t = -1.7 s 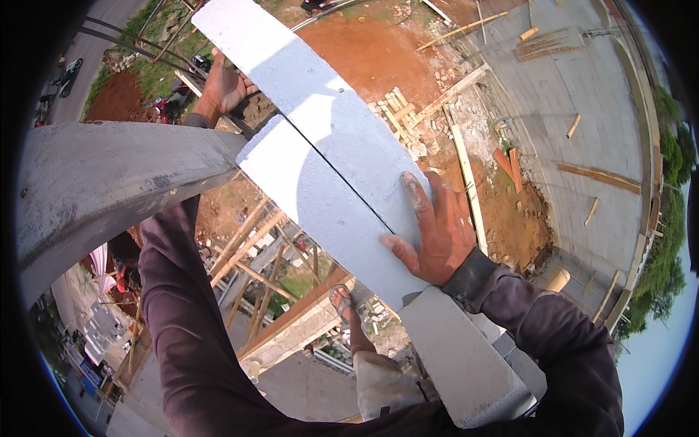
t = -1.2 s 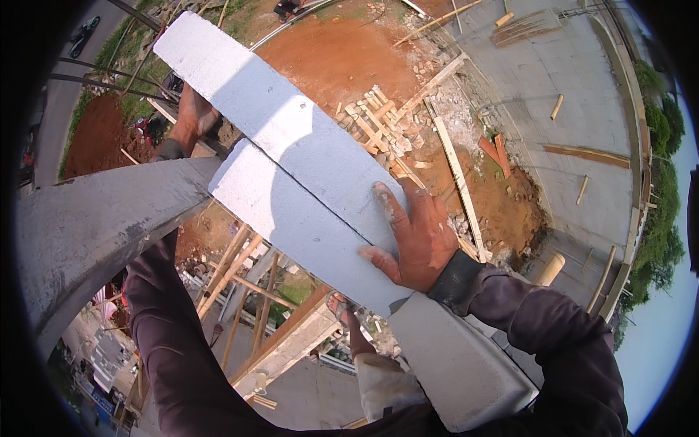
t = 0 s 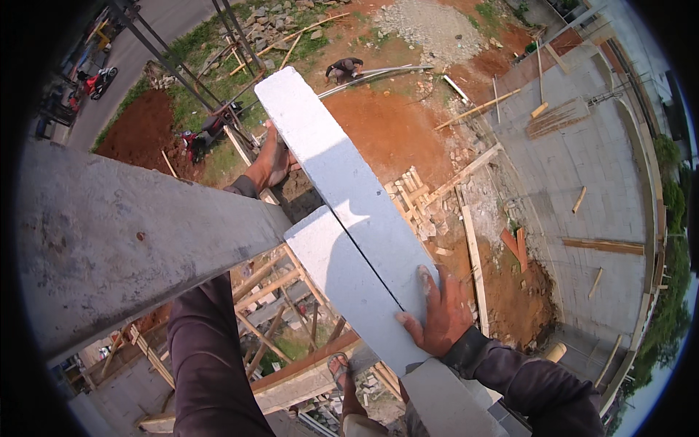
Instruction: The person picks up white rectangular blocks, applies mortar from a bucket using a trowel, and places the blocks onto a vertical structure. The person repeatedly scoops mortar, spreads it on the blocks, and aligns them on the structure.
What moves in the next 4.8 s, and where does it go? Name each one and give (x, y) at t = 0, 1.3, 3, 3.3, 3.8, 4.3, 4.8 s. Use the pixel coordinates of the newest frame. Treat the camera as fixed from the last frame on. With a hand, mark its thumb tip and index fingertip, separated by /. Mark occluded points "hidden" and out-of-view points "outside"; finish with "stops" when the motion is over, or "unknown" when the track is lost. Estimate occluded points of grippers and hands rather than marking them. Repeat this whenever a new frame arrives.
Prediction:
long white block: (347, 186) (369, 208) (404, 273) (409, 271) (415, 296) (353, 343) (353, 343)
left hand: (268, 118)/(300, 127) (289, 307)/(291, 297) (393, 262)/(392, 230) (405, 266)/(394, 228) (413, 262)/(397, 226) (346, 387)/(338, 374) outside
right hand: (403, 318)/(427, 269) (401, 311)/(425, 263) (438, 338)/(442, 297) (434, 322)/(439, 291) (438, 332)/(448, 293) (452, 310)/(447, 299) (493, 214)/(500, 208)

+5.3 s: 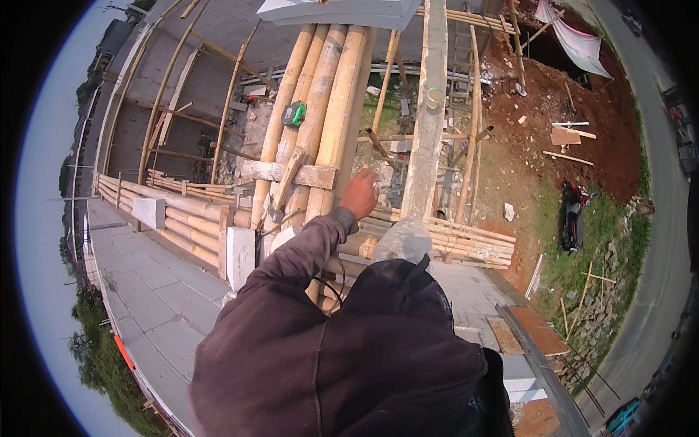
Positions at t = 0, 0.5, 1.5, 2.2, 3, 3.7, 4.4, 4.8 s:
wooden-handled hatchet: (287, 184) (287, 184) (293, 191) (306, 230) (185, 131) (257, 201) (237, 143) (241, 169)
flat white block offcut: (286, 238) (286, 238) (290, 257) (288, 268) (250, 224) (244, 228) (240, 222) (239, 221)
left hand: (377, 190)/(376, 178) (239, 231)/(233, 228) (282, 255)/(270, 255) (303, 279)/(307, 277) (279, 241)/(252, 227) (271, 239)/(254, 222) (269, 230)/(259, 219) (267, 230)/(256, 217)
right hand: (515, 387)/(514, 391) (536, 320)/(538, 325) (306, 189)/(294, 183) (327, 235)/(322, 229) (208, 156)/(214, 149) (280, 205)/(281, 190) (271, 173)/(277, 164) (274, 183)/(278, 180)

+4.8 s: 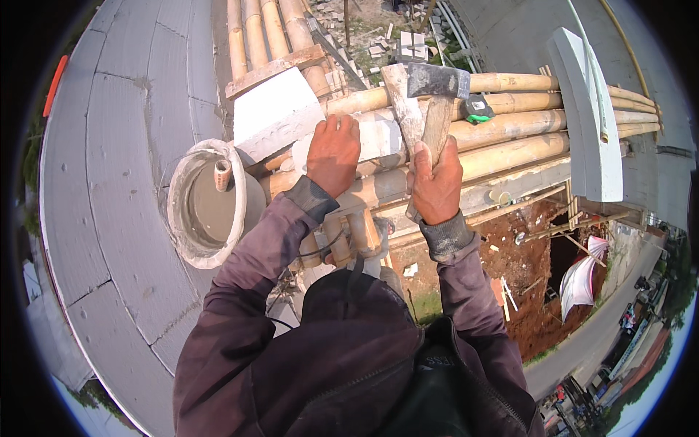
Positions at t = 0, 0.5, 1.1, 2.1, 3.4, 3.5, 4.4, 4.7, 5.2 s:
wooden-handled hatchet: (437, 115) (443, 120) (447, 131) (451, 147) stops
flat white block offcut: (363, 140) (322, 159) (327, 186) stops
small white block chunk: hidden (377, 138) (385, 134) (453, 336) (316, 433) (297, 427) (346, 375) (363, 384) (353, 424)
left hand: (344, 149)/(352, 126) (307, 186)/(304, 143) (377, 160)/(378, 115) (460, 318)/(455, 317) (363, 395)/(366, 386) (358, 383)/(362, 374) (360, 375)/(347, 373) (375, 384)/(367, 384) (360, 427)/(361, 424)
right hand: (421, 151)/(424, 151) (440, 147)/(453, 138) (428, 170)/(440, 159) (438, 338)/(453, 334) (320, 431)/(315, 434) (302, 430)/(295, 426) (304, 380)/(304, 389) stops

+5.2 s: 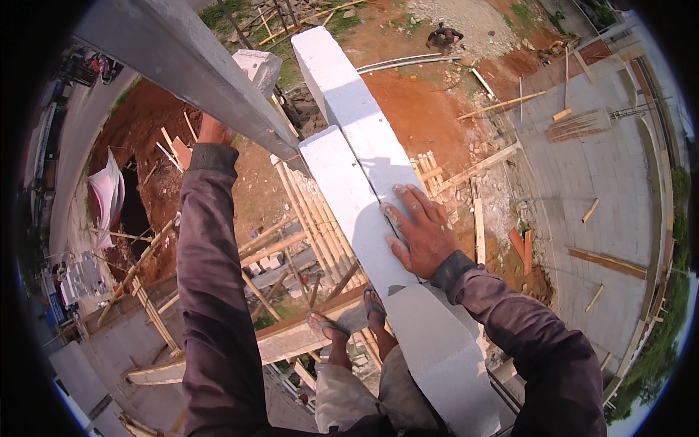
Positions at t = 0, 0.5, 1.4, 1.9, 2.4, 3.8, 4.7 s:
small white block chunk: (257, 71) (274, 71) (195, 220) (249, 420) outside outside outside
left hand: (233, 75)/(239, 73) (272, 67)/(269, 63) (173, 238)/(186, 209) (240, 431)/(240, 415) outside outside outside
right hand: (393, 238)/(389, 206) (393, 240)/(389, 209) (411, 222)/(404, 191) (430, 179)/(415, 156) (239, 352)/(234, 340) outside outside

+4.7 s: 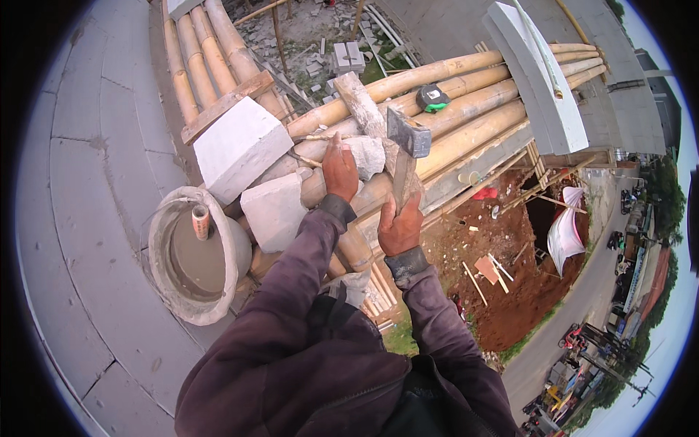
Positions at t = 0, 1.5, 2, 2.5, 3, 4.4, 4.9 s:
wooden-handled hatchet: (404, 162) (452, 176) hidden hidden hidden hidden hidden
small white block chunk: (365, 155) (446, 310) (432, 291) (401, 298) (410, 410) (382, 411) (378, 408)
left hand: (346, 146)/(336, 133) (457, 307)/(454, 304) (438, 293)/(436, 291) (410, 300)/(404, 297) (415, 411)/(415, 408) (388, 405)/(388, 407) (384, 408)/(386, 409)
right hand: (389, 196)/(406, 191) (453, 309)/(456, 300) outside (338, 405)/(341, 414) stops

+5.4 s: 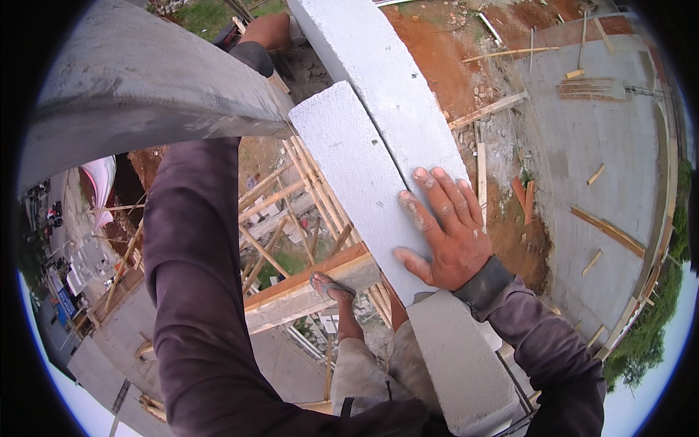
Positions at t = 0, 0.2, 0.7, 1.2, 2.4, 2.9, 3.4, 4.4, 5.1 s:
left hand: (288, 42)/(282, 24) (291, 44)/(290, 29) (289, 47)/(285, 28) (288, 27)/(283, 11) (284, 32)/(283, 21) (279, 40)/(281, 27) (282, 41)/(282, 28) (293, 42)/(287, 32) (289, 41)/(281, 37)

